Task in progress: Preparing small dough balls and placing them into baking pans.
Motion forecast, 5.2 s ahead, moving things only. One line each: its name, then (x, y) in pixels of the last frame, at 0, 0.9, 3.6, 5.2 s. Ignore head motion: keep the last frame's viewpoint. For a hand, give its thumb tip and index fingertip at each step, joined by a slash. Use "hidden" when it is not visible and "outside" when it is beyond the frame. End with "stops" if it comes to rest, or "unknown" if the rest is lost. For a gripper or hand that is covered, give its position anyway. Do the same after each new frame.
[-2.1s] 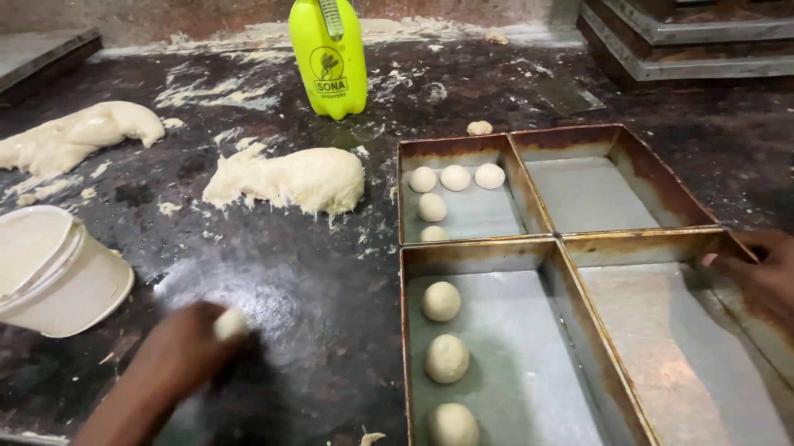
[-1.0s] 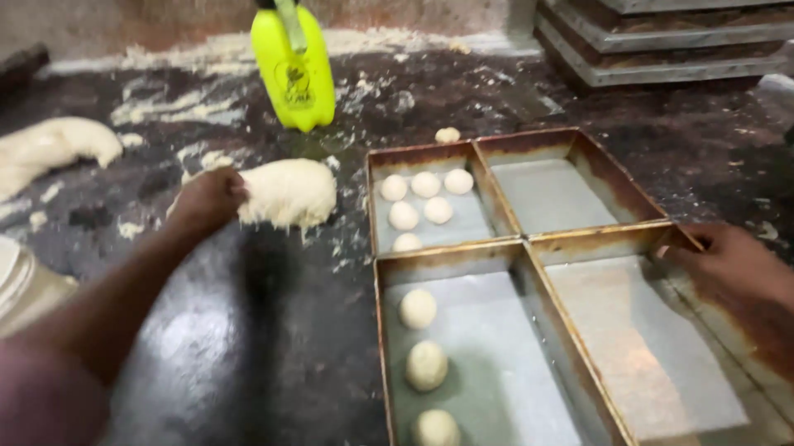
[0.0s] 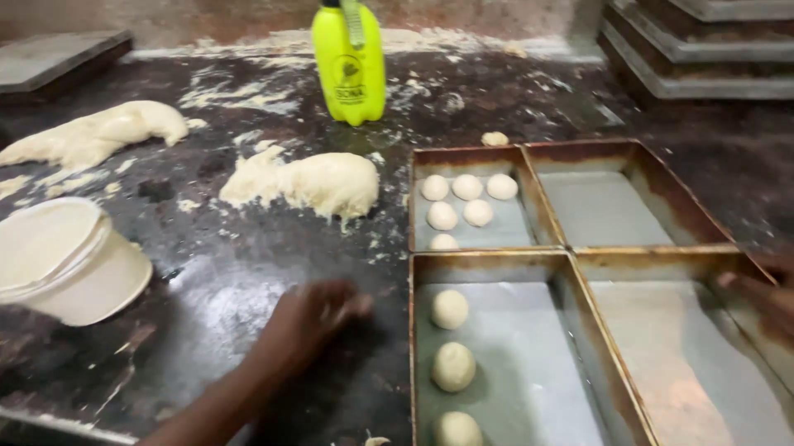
small dough ball: (268, 312) (235, 353) (500, 213) (500, 213)
left hand: (349, 280)/(336, 281) (283, 339)/(269, 312) (302, 292)/(294, 287) (267, 291)/(255, 298)
right hand: (738, 258)/(736, 256) (722, 278)/(718, 277) unknown

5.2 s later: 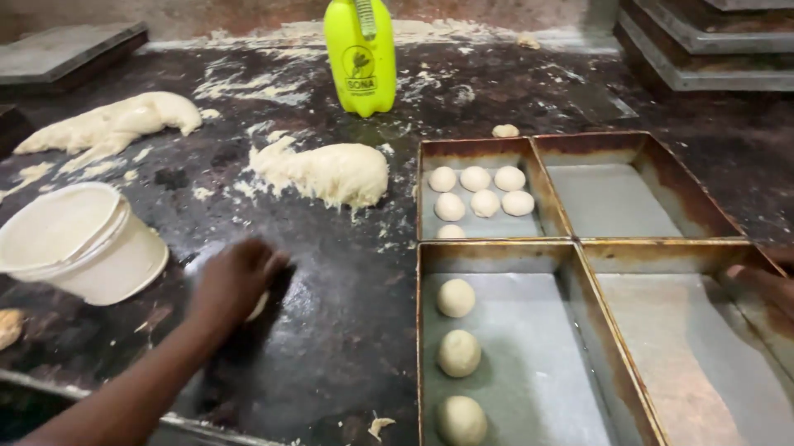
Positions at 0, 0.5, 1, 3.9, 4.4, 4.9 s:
small dough ball: (254, 304) (351, 233) (468, 149) (500, 228) stops
small dough ball: hidden hidden hidden (229, 302) (345, 312) (280, 321)
left hand: (286, 273)/(273, 280) (296, 218)/(288, 233) (486, 171)/(465, 159) (273, 296)/(252, 280) (341, 307)/(340, 291) (343, 304)/(335, 302)

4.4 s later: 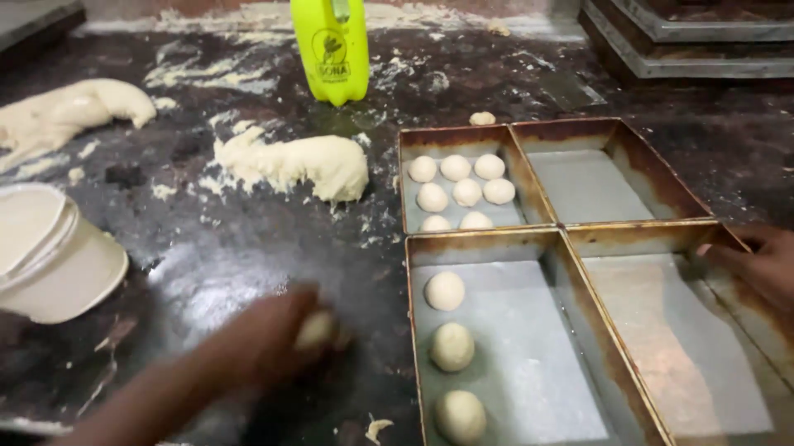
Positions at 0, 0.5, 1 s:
small dough ball: (315, 330) (245, 346) (229, 310)
left hand: (311, 324)/(309, 308) (313, 322)/(304, 320) (263, 261)/(250, 269)

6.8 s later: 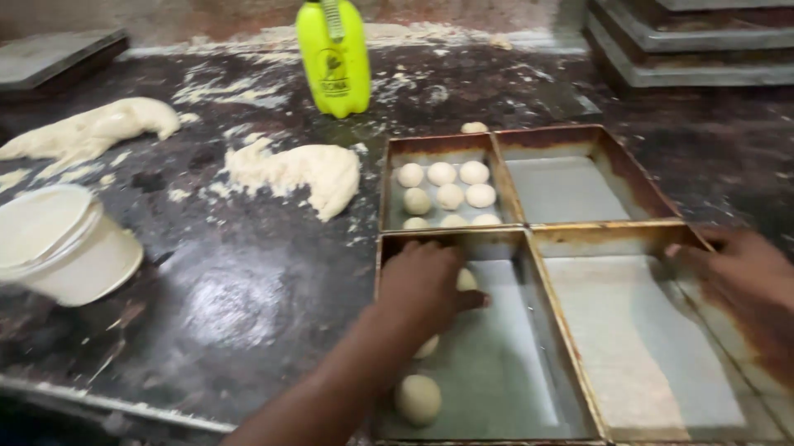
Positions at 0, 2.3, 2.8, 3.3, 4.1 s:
small dough ball: (463, 282) (433, 277) stops
small dough ball: hidden (211, 313) (323, 256) (304, 270) (261, 300)
left hand: (478, 292)/(453, 260) (235, 314)/(215, 297) (317, 262)/(305, 249) (315, 293)/(301, 297) (285, 290)/(278, 283)

